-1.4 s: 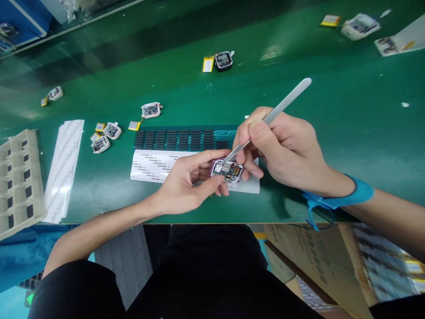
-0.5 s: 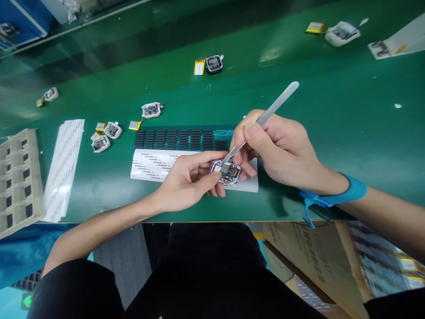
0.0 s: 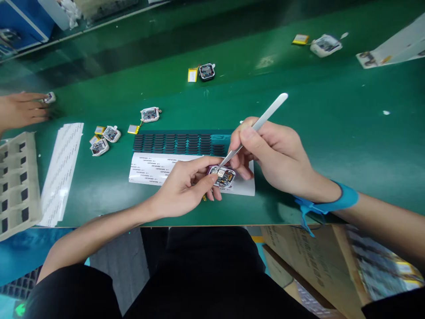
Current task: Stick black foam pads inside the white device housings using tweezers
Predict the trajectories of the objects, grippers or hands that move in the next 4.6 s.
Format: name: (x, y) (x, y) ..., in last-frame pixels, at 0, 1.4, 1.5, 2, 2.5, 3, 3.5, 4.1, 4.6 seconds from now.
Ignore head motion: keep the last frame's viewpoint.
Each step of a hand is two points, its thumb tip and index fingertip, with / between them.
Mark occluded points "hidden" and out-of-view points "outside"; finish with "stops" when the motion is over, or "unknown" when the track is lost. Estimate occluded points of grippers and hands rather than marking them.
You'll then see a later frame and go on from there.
metal tweezers: (254, 130) (251, 127) (251, 129) (269, 124) (283, 150) (243, 188) (239, 188) (242, 177) (251, 165)
purple device housing with battery: (222, 175) (216, 164) (216, 164) (219, 167) (174, 120) (181, 138) (181, 140) (182, 134) (170, 113)
small black foam pad: hidden hidden hidden (225, 118) (218, 124) hidden hidden hidden hidden
left hand: (224, 175)/(233, 170) (207, 162)/(215, 164) (207, 161)/(215, 164) (211, 164)/(218, 167) (177, 120)/(179, 124) (199, 134)/(178, 148) (198, 134)/(180, 151) (198, 131)/(186, 125) (179, 115)/(166, 107)
right hand: (242, 125)/(238, 149) (239, 132)/(230, 149) (236, 135)/(227, 147) (242, 125)/(234, 125) (246, 136)/(231, 140) (216, 169)/(208, 168) (217, 170)/(201, 174) (220, 164)/(203, 159) (225, 154)/(210, 147)

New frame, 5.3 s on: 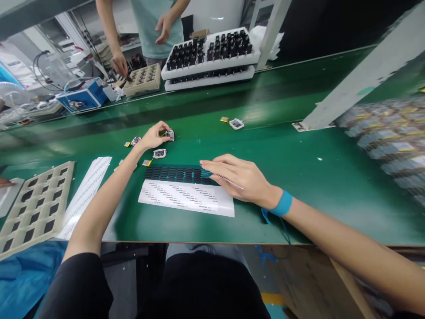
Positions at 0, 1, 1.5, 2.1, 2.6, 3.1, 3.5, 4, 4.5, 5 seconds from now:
metal tweezers: (224, 178) (222, 198) (225, 194) (220, 198) (219, 198) (214, 208) (224, 187) (219, 167) (224, 171) (221, 175)
black device housing with battery: (170, 135) (194, 180) (194, 182) (197, 185) (195, 182) (195, 185) (194, 185) (199, 186) (203, 190) (204, 190)
left hand: (171, 137)/(169, 131) (204, 181)/(192, 176) (201, 181)/(198, 176) (206, 184)/(205, 179) (205, 182)/(198, 178) (208, 186)/(197, 183) (205, 185)/(195, 184) (209, 189)/(209, 182) (211, 191)/(210, 190) (209, 190)/(208, 188)
right hand: (212, 174)/(201, 167) (206, 179)/(205, 178) (208, 177)/(205, 179) (221, 173)/(208, 171) (218, 176)/(205, 178) (212, 186)/(197, 180) (206, 181)/(198, 183) (211, 169)/(209, 186) (214, 162)/(220, 184) (209, 178)/(223, 190)

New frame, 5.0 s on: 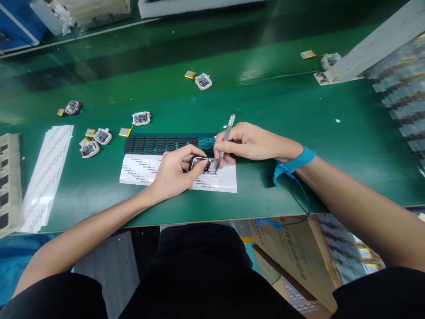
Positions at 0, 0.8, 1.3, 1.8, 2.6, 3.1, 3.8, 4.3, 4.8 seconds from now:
metal tweezers: (224, 144) (245, 125) (240, 128) (239, 132) (235, 132) (230, 143) (249, 117) (249, 148) (233, 178)
black device housing with battery: (203, 165) (210, 172) (211, 174) (211, 174) (192, 152) (198, 160) (194, 164) (168, 121) (175, 137)
small black foam pad: hidden hidden hidden hidden hidden hidden (210, 113) (198, 129) hidden
left hand: (208, 164)/(205, 161) (212, 181)/(221, 158) (218, 184)/(225, 164) (214, 182)/(223, 164) (199, 146)/(193, 144) (197, 156)/(203, 155) (199, 161)/(203, 162) (167, 123)/(166, 122) (179, 142)/(162, 144)
right hand: (209, 149)/(224, 163) (230, 119)/(229, 142) (223, 128)/(225, 145) (221, 132)/(223, 149) (217, 137)/(214, 152) (215, 148)/(204, 153) (228, 116)/(214, 116) (220, 138)/(203, 137) (212, 160)/(197, 157)

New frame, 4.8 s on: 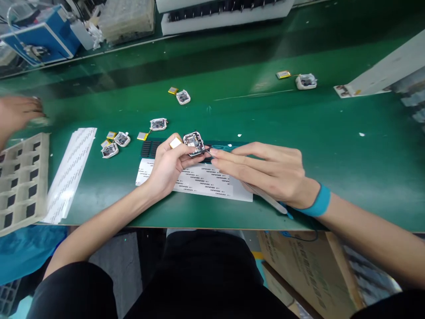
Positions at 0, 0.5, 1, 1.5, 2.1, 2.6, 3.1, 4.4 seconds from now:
metal tweezers: (251, 186) (240, 194) (253, 176) (251, 171) (246, 170) (263, 158) (232, 182) (245, 186)
black device housing with battery: (194, 144) (197, 149) (196, 144) (193, 135) (148, 115) (120, 103) stops
white device housing with battery: (183, 97) (183, 97) (183, 97) (183, 97) (183, 97) (161, 96) (216, 162) (203, 167)
left hand: (196, 148)/(179, 149) (201, 154)/(182, 158) (209, 145)/(188, 152) (202, 143)/(189, 140) (161, 99)/(158, 95) (163, 98)/(160, 97) (225, 163)/(206, 157) (217, 164)/(209, 160)
right hand: (229, 167)/(214, 164) (218, 174)/(207, 177) (225, 165)/(204, 160) (226, 159)/(209, 155) (229, 158)/(210, 157) (243, 148)/(224, 146) (227, 167)/(218, 166) (227, 161)/(215, 165)

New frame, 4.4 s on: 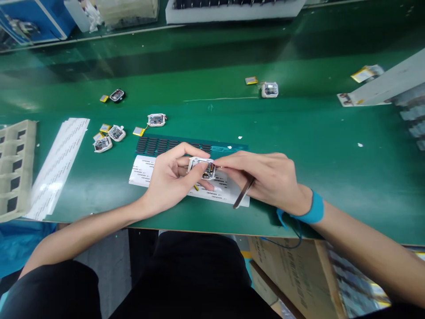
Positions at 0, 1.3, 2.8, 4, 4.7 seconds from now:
metal tweezers: (244, 191) (231, 202) (248, 157) (262, 147) (269, 153)
white device housing with battery: (202, 168) (206, 173) (218, 183) stops
left hand: (216, 166)/(208, 161) (225, 173)/(204, 168) (220, 181)/(218, 176) (227, 195)/(230, 176) (222, 188)/(227, 181)
right hand: (226, 164)/(214, 167) (227, 171)/(211, 170) (234, 150)/(235, 175) (234, 156)/(238, 168) (232, 166)/(235, 177)

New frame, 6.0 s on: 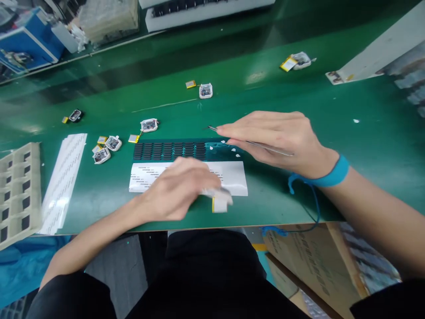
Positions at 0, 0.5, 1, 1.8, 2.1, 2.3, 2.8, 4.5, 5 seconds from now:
metal tweezers: (252, 142) (252, 145) (253, 159) (229, 192) (238, 190) (239, 190) (234, 194) hidden hidden
white device housing with battery: (219, 194) (194, 152) (187, 146) (185, 151) (187, 152) (187, 153) (186, 154) hidden hidden
small black foam pad: (207, 128) (206, 116) (201, 128) hidden hidden hidden hidden hidden hidden
left hand: (201, 178)/(216, 179) (193, 151)/(193, 156) (189, 152)/(188, 147) (194, 152)/(176, 159) (196, 154)/(178, 160) (194, 154)/(182, 157) (191, 154)/(184, 155) unknown
right hand: (229, 143)/(213, 137) (228, 142)/(219, 126) (228, 152)/(214, 142) (207, 178)/(198, 173) (211, 176)/(198, 174) (212, 174)/(198, 172) (207, 181)/(199, 180) unknown

